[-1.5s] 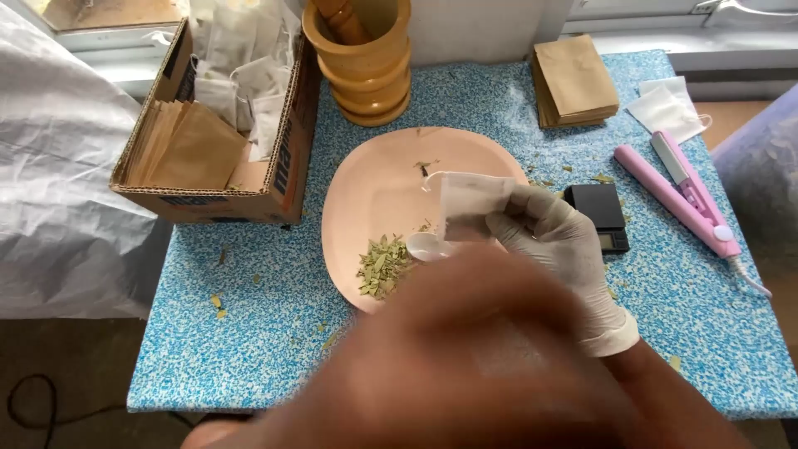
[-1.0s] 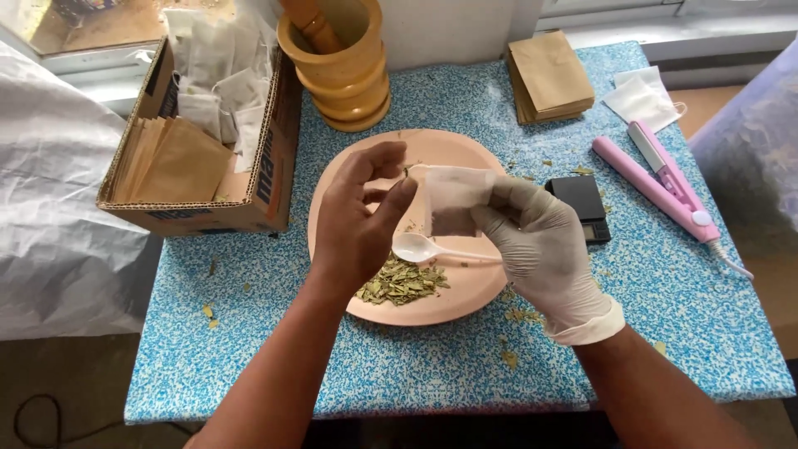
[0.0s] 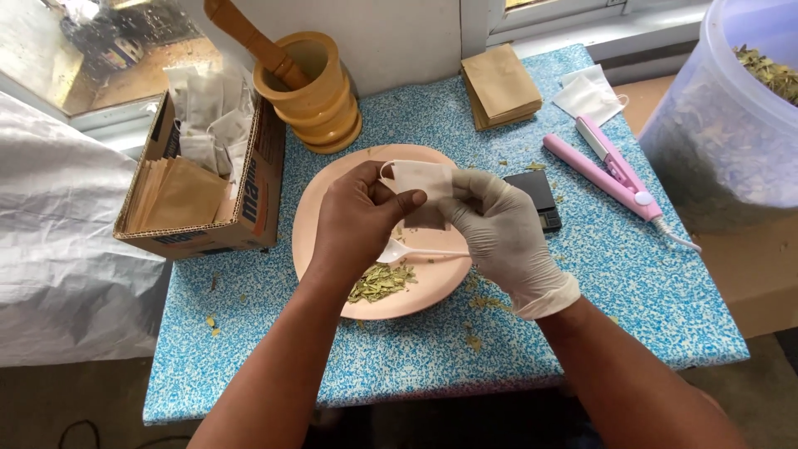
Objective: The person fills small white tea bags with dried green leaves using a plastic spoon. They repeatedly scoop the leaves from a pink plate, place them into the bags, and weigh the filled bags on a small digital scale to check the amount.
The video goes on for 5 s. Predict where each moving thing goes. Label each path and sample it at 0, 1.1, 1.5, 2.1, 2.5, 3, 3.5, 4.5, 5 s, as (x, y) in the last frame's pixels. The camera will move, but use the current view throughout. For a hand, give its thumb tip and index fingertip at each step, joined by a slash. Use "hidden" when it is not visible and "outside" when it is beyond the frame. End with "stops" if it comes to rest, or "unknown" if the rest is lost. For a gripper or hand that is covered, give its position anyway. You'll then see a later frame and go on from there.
white tea bag with dried leaves: (424, 193) (425, 189) (418, 191) (437, 193) (435, 195) (437, 196) (465, 195) (511, 159) (535, 164)
left hand: (423, 194)/(399, 179) (429, 183)/(387, 152) (423, 186)/(404, 162) (438, 185)/(422, 167) (437, 188)/(421, 168) (440, 190)/(424, 169) (466, 192)/(447, 170) (503, 169)/(472, 146) (404, 174)/(389, 150)
right hand: (431, 190)/(428, 181) (427, 195)/(426, 176) (490, 174)/(492, 143) (541, 185)/(529, 173) (557, 210)/(549, 177) (555, 212)/(546, 175) (530, 183)/(526, 166) (504, 177)/(514, 143) (538, 179)/(546, 147)

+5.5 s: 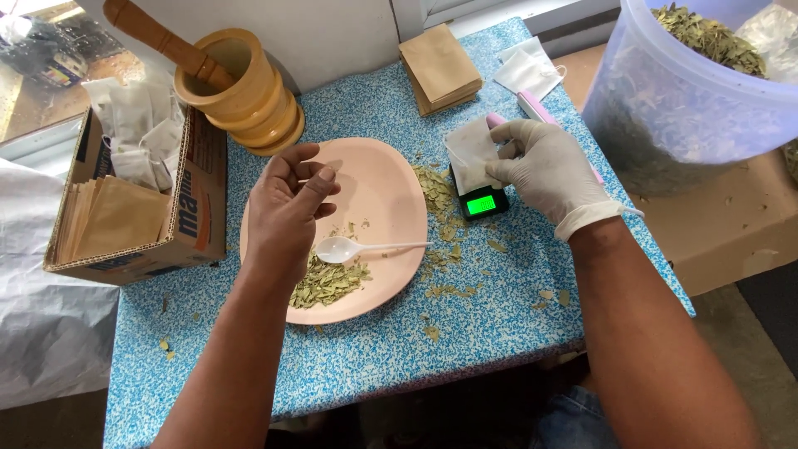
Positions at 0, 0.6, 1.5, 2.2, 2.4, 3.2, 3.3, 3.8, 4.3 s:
right hand: (481, 171)/(491, 136) (480, 168)/(496, 139) (502, 131)/(509, 122) (503, 130)/(510, 123) (500, 132)/(511, 123) (501, 135)/(510, 126) (502, 135)/(511, 126) (499, 140)/(508, 129) (497, 140)/(508, 127)

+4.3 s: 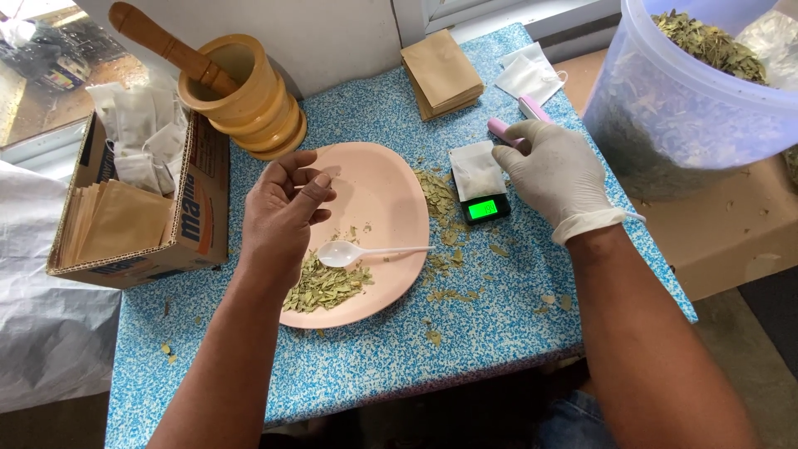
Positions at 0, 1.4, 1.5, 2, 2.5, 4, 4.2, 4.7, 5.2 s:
white tea bag with dried leaves: (478, 170) (474, 168) (468, 167) (378, 205) (325, 216) (305, 217) (305, 217) (314, 220) (313, 220)
left hand: (325, 174)/(315, 154) (248, 261)/(240, 229) (270, 261)/(263, 230) (360, 252)/(347, 211) (345, 248)/(338, 229) (319, 247)/(316, 218) (320, 247)/(316, 220) (326, 248)/(325, 220) (325, 249)/(324, 221)
right hand: (498, 145)/(509, 132) (489, 159)/(491, 131) (479, 161)/(483, 123) (391, 194)/(387, 152) (431, 180)/(415, 157) (515, 184)/(478, 181) (514, 180)/(478, 179) (535, 181)/(498, 204) (540, 186)/(498, 204)

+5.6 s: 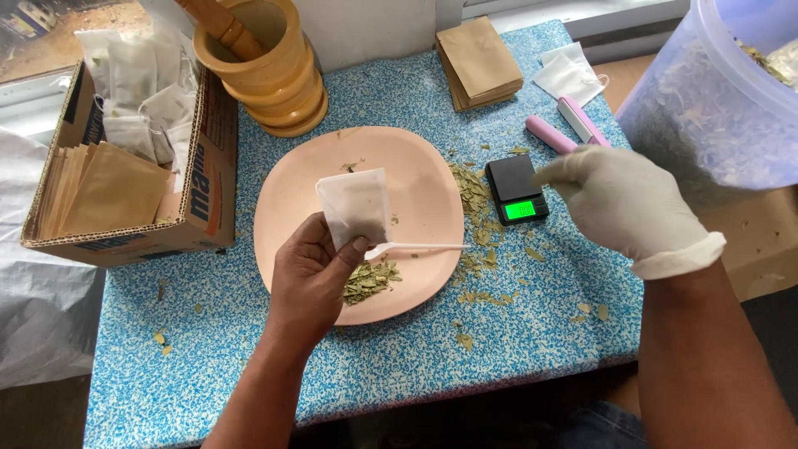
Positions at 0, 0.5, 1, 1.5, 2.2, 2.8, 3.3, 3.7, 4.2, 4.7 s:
white tea bag with dried leaves: (354, 208) (377, 206) (370, 209) (374, 210) (378, 210) (510, 132) (520, 153) (515, 165) stops
left hand: (367, 242)/(363, 213) (391, 243)/(385, 219) (388, 243)/(380, 219) (389, 247)/(383, 226) (395, 248)/(388, 219) (373, 243)/(369, 217) stops
right hand: (556, 180)/(533, 182) (418, 216)/(413, 177) (399, 227)/(398, 192) (398, 227)/(399, 193) (404, 226)/(399, 186) (525, 151)/(531, 109) (527, 168)/(540, 130) (526, 165)/(545, 132) (556, 139)/(560, 126) (556, 138)/(558, 126)

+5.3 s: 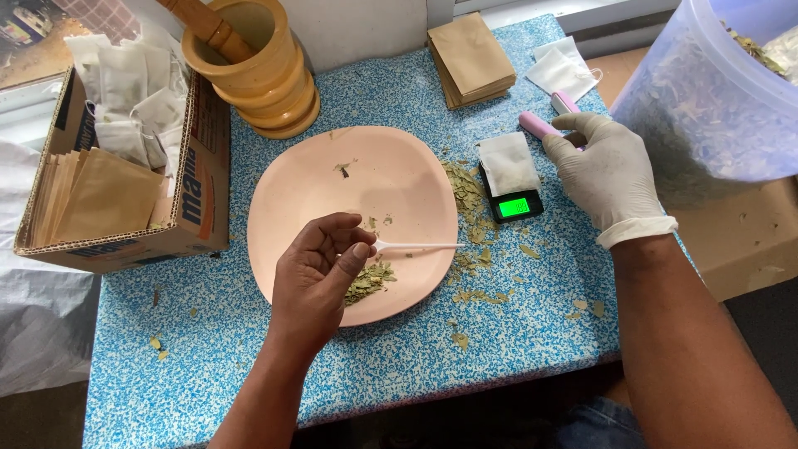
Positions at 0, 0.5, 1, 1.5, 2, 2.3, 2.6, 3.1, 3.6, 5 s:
white tea bag with dried leaves: (509, 163) (509, 163) (507, 163) (508, 161) (366, 210) (316, 257) (285, 243) (277, 243) (315, 257) (345, 247)
white plastic spoon: (391, 246) (391, 246) (391, 246) (391, 246) (391, 246) (391, 246) (391, 246) (386, 229) (371, 224) (380, 233)
left hand: (365, 248)/(361, 220) (365, 248)/(362, 222) (361, 251)/(358, 218) (320, 238)/(317, 209) (301, 249)/(296, 214) (309, 258)/(303, 236) (266, 245)/(268, 234) (244, 239)/(251, 248) (291, 249)/(295, 245) (318, 268)/(313, 232)
right hand: (549, 138)/(549, 126) (547, 137)/(547, 127) (525, 139)/(537, 121) (525, 133)/(529, 107) (390, 193)/(385, 150) (335, 253)/(328, 211) (363, 242)/(363, 213) (380, 240)/(391, 233) (364, 229)/(368, 215) (379, 246)/(379, 234)

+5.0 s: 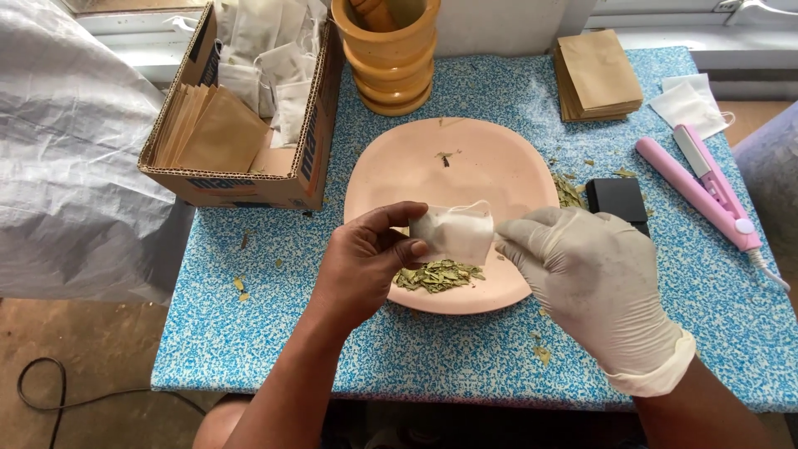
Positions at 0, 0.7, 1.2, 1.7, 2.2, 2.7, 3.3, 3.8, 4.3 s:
white tea bag with dried leaves: (453, 234) (451, 228) (446, 223) (449, 227) (447, 229) (448, 228) (423, 210) (404, 195) (410, 195)
white plastic spoon: (491, 229) (481, 225) (476, 224) (475, 229) (475, 229) (476, 228) (489, 221) (502, 210) (482, 237)
left hand: (427, 249)/(426, 213) (420, 246)/(421, 206) (418, 241)/(417, 201) (422, 244)/(421, 204) (422, 247)/(423, 206) (423, 249)/(423, 204) (399, 231)/(395, 191) (376, 218)/(369, 178) (381, 221)/(375, 183)
right hand: (502, 242)/(501, 230) (497, 244)/(494, 226) (499, 245)/(497, 223) (494, 243)/(490, 224) (493, 247)/(489, 232) (488, 244)/(484, 231) (506, 236)/(503, 218) (516, 228)/(515, 207) (494, 247)/(495, 232)

